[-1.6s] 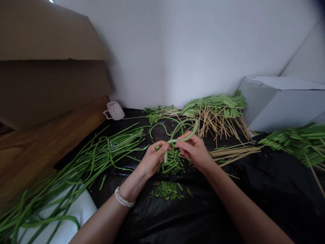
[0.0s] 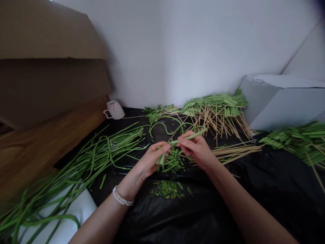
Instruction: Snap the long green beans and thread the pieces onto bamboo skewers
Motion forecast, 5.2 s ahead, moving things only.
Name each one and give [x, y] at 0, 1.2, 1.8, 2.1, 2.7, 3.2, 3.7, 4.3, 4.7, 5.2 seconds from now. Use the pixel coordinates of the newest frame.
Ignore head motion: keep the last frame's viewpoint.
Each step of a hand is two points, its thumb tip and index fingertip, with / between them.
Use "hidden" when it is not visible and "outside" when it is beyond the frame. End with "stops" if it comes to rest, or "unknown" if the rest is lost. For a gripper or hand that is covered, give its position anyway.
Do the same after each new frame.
long green bean: [189, 137] [191, 134] [196, 139] [194, 146] [193, 157] [192, 159] [194, 157] [200, 142] [200, 141] [190, 136]
left hand: [172, 146]/[169, 152] [177, 152]/[173, 152] [176, 149]/[173, 151] [170, 143]/[170, 147] [162, 137]/[170, 138] [165, 140]/[171, 145] [170, 143]/[165, 141] [153, 133]/[153, 137] [167, 141]/[168, 138] [159, 138]/[158, 136]
right hand: [179, 141]/[180, 142] [173, 144]/[174, 147] [176, 141]/[179, 143] [175, 143]/[175, 145] [172, 146]/[172, 147] [171, 148]/[171, 150] [175, 144]/[173, 144] [179, 137]/[182, 143] [179, 138]/[179, 139] [181, 138]/[182, 133]

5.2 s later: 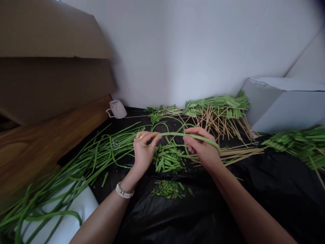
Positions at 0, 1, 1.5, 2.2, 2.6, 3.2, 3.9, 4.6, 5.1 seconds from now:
long green bean: [192, 136] [208, 136] [208, 145] [200, 140] [202, 136] [200, 147] [198, 142] [212, 147] [216, 155]
left hand: [161, 137]/[160, 135] [179, 155]/[177, 155] [170, 145]/[170, 146] [171, 142]/[168, 145] [176, 148]/[176, 154] [163, 138]/[161, 145] [173, 149]/[172, 152] [168, 142]/[168, 146] [170, 143]/[169, 148]
right hand: [184, 137]/[184, 133] [178, 140]/[178, 145] [176, 140]/[179, 145] [177, 141]/[178, 140] [180, 137]/[181, 141] [173, 142]/[177, 149] [178, 140]/[180, 143] [176, 141]/[179, 147] [171, 146]/[175, 153]

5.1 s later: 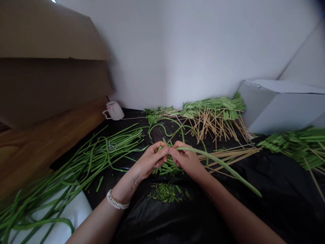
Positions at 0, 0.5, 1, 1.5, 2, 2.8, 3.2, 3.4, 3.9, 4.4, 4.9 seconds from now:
long green bean: [213, 158] [190, 134] [193, 144] [183, 169] [182, 175] [189, 143] [182, 135] [187, 141] [176, 167] [180, 147] [178, 143]
handful of snapped bean pieces: hidden hidden hidden [159, 153] [158, 154] [158, 163] [163, 156] [162, 151] [163, 157] [159, 158] [162, 155]
left hand: [168, 145]/[167, 151] [174, 153]/[174, 160] [168, 145]/[167, 153] [161, 139]/[162, 147] [158, 138]/[166, 150] [170, 148]/[170, 159] [176, 155]/[172, 162] [173, 149]/[170, 156] [169, 144]/[165, 153] [169, 146]/[167, 151] [176, 154]/[173, 161]
right hand: [169, 149]/[173, 156] [175, 143]/[177, 147] [176, 142]/[179, 145] [168, 152]/[165, 153] [166, 157]/[162, 159] [171, 148]/[174, 150] [174, 144]/[177, 148] [175, 142]/[179, 145] [170, 156]/[167, 158] [169, 150]/[171, 151] [173, 145]/[176, 149]

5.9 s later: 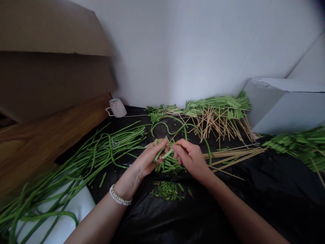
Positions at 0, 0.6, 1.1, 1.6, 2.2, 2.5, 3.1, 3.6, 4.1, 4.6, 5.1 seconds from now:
long green bean: [182, 126] [182, 126] [182, 126] [182, 127] [189, 120] [190, 120] [185, 126] [189, 125] [192, 126] [191, 131] [195, 125]
handful of snapped bean pieces: [159, 150] [164, 153] [154, 147] [153, 148] [165, 151] [164, 151] [164, 151] [154, 150] [153, 149] [165, 153] [157, 149]
left hand: [169, 140]/[168, 147] [179, 157]/[176, 161] [158, 135]/[160, 135] [157, 135]/[159, 136] [179, 152]/[181, 160] [179, 153]/[179, 161] [181, 157]/[176, 159] [160, 136]/[159, 142] [161, 137]/[159, 142] [180, 158]/[176, 162] [162, 137]/[162, 142]
right hand: [174, 146]/[173, 152] [172, 147]/[176, 161] [178, 144]/[184, 156] [206, 147]/[210, 150] [186, 136]/[188, 141] [185, 137]/[186, 140] [182, 140]/[184, 144] [176, 147]/[177, 148] [187, 148]/[190, 149] [184, 141]/[186, 144] [173, 149]/[175, 149]

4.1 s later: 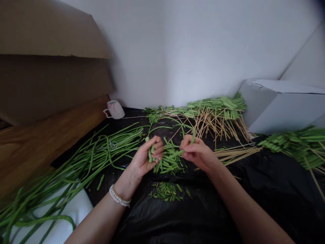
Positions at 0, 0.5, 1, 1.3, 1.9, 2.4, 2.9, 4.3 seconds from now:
long green bean: [189, 127] [187, 132] [192, 126] [200, 125] [198, 135] [192, 137] [176, 123] [191, 129]
handful of snapped bean pieces: [151, 150] [163, 154] [155, 151] [155, 152] [142, 146] [163, 154] [152, 145] [159, 150]
left hand: [159, 138]/[157, 144] [177, 158]/[174, 163] [160, 138]/[160, 143] [160, 137]/[159, 146] [152, 133]/[151, 139] [177, 154]/[173, 158] [167, 142]/[164, 147] [172, 148]/[173, 152]
right hand: [184, 149]/[187, 149] [182, 142]/[183, 145] [171, 150]/[172, 150] [177, 144]/[178, 145] [182, 138]/[185, 142] [174, 142]/[180, 150] [166, 159]/[166, 163] [181, 138]/[180, 141]

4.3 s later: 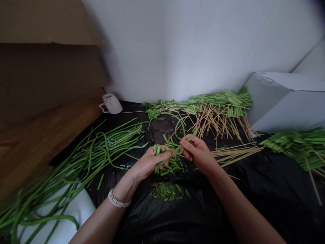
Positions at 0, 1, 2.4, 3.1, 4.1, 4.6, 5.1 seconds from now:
long green bean: [194, 134] [194, 165] [192, 134] [191, 135] [188, 138] [186, 145] [186, 142]
handful of snapped bean pieces: [158, 153] [159, 140] [151, 141] [165, 155] [164, 156] [161, 150] [165, 155]
left hand: [172, 152]/[173, 154] [167, 136]/[168, 140] [157, 133]/[158, 128] [178, 155]/[176, 158] [178, 154]/[177, 157] [170, 142]/[169, 147] [177, 156]/[176, 154]
right hand: [182, 141]/[181, 143] [176, 151]/[168, 147] [189, 136]/[187, 145] [184, 140]/[184, 142] [182, 143]/[181, 145] [175, 150]/[174, 147] [175, 149]/[174, 149]

